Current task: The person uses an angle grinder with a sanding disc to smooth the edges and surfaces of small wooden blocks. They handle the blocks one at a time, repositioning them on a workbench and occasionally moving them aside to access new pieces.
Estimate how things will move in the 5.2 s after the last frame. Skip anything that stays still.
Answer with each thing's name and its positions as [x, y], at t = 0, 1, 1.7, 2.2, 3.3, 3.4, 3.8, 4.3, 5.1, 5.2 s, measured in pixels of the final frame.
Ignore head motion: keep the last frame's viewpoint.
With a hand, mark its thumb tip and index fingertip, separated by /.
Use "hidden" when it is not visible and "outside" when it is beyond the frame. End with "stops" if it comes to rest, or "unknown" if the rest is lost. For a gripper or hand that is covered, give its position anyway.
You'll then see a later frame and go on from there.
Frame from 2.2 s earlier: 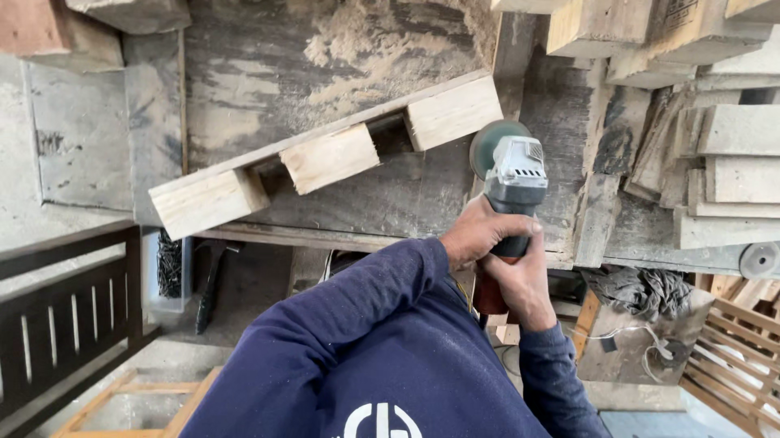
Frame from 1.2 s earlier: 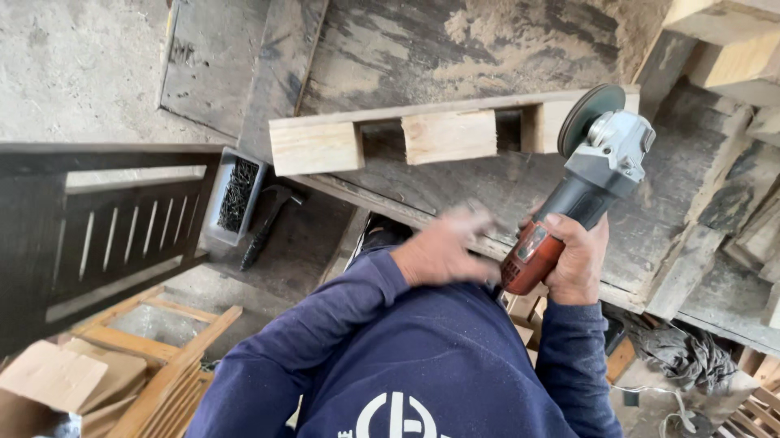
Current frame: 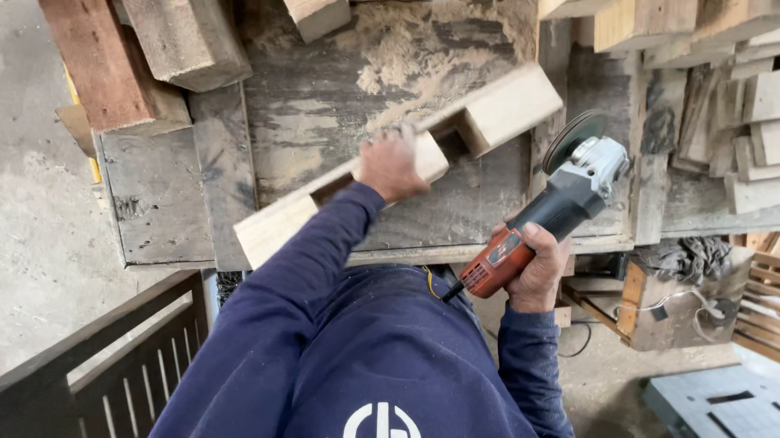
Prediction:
red and grey angle grinder: [548, 215] [555, 198] [533, 203] [526, 192] [586, 232] [584, 217] [547, 168] [495, 184] [359, 295] [355, 304]
wooden slat with three blocks: [402, 164] [357, 131] [364, 135] [401, 184] [409, 163] stops
left hand: [421, 183]/[407, 123] [386, 181]/[366, 171] [376, 148]/[338, 123] [411, 218]/[391, 160] [497, 261]/[477, 215] [540, 303]/[518, 237] [533, 280]/[532, 253] [488, 296]/[484, 265] [372, 300]/[370, 278] [361, 303]/[362, 281]
right hand: [532, 225]/[528, 208] [543, 219]/[537, 193] [514, 214]/[515, 191] [512, 213]/[513, 187] [567, 249]/[578, 220] [566, 234]/[569, 202] [537, 188]/[520, 174] [488, 198]/[480, 181] [393, 345]/[371, 268] [388, 351]/[361, 275]

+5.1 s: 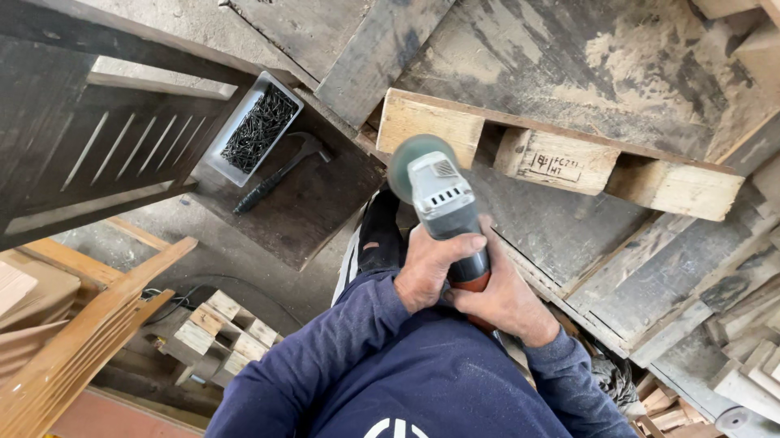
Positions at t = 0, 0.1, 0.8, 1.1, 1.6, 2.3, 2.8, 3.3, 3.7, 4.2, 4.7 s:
red and grey angle grinder: [453, 225] [443, 230] [453, 223] [464, 223] [487, 220] [459, 212] [425, 188] [425, 194] [418, 186] [425, 165] [429, 181]
left hand: [477, 241]/[474, 219] [463, 235]/[462, 216] [468, 223]/[468, 208] [482, 224]/[482, 210] [503, 223]/[504, 212] [471, 211]/[476, 204] [435, 190]/[441, 184] [438, 184]/[443, 172] [436, 173]/[439, 164] [441, 174]/[445, 166] [447, 175]/[453, 171]
right hand: [452, 291]/[477, 211] [445, 293]/[464, 210] [452, 285]/[474, 206] [463, 285]/[488, 208] [474, 277]/[511, 209] [454, 276]/[484, 198] [431, 256]/[449, 174] [429, 251]/[444, 164] [422, 246]/[439, 161] [423, 241]/[449, 162] [427, 240]/[449, 166]

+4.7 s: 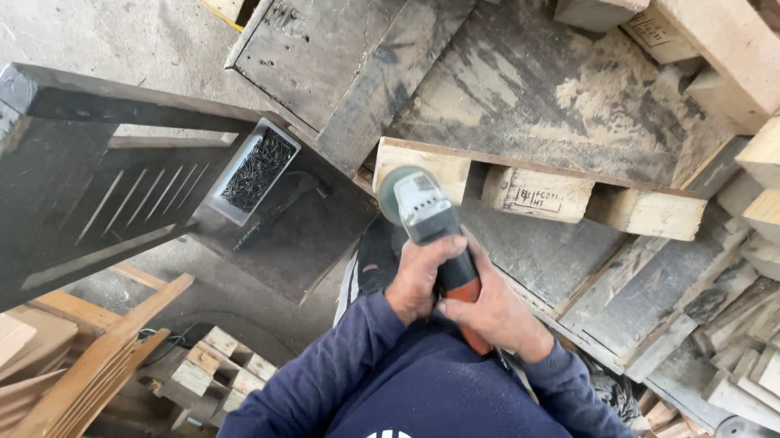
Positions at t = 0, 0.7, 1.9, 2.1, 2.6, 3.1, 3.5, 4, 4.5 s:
red and grey angle grinder: [439, 240] [448, 222] [462, 225] [479, 228] [500, 234] [499, 244] [485, 241] [459, 263] [460, 243]
left hand: [456, 235]/[459, 226] [461, 220]/[464, 211] [474, 221]/[479, 214] [495, 225]/[497, 216] [517, 234]/[517, 224] [519, 252]/[519, 241] [502, 252]/[502, 242] [475, 251]/[476, 238] [475, 254]/[477, 243]
right hand: [443, 299]/[457, 224] [450, 288]/[472, 207] [465, 287]/[486, 202] [479, 287]/[504, 210] [494, 292]/[525, 220] [490, 310]/[520, 241] [476, 313]/[503, 237] [456, 318]/[482, 235] [458, 317]/[482, 240]

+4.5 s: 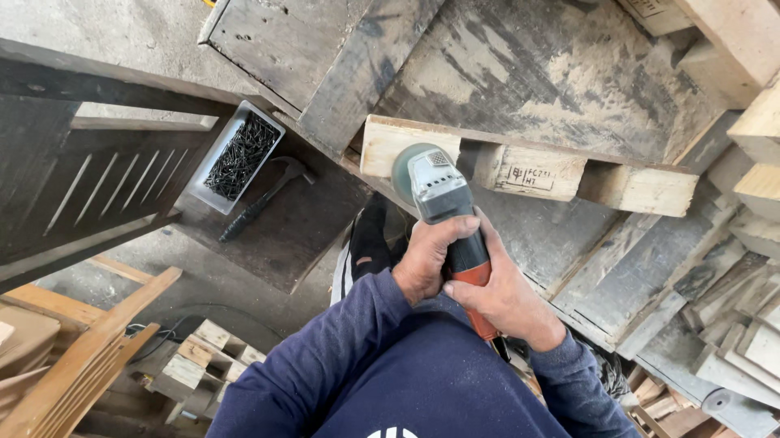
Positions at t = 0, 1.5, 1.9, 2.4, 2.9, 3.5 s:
red and grey angle grinder: [453, 223] [459, 268] [503, 267] [532, 263] [525, 266] [527, 271]
left hand: [469, 233]/[471, 223] [476, 271]/[474, 252] [521, 274]/[519, 258] [549, 269]/[546, 261] [545, 280]/[541, 268] [543, 283]/[538, 268]
right hand: [452, 297]/[476, 220] [457, 326]/[481, 248] [492, 328]/[524, 257] [520, 325]/[550, 261] [507, 330]/[548, 270] [508, 326]/[549, 266]

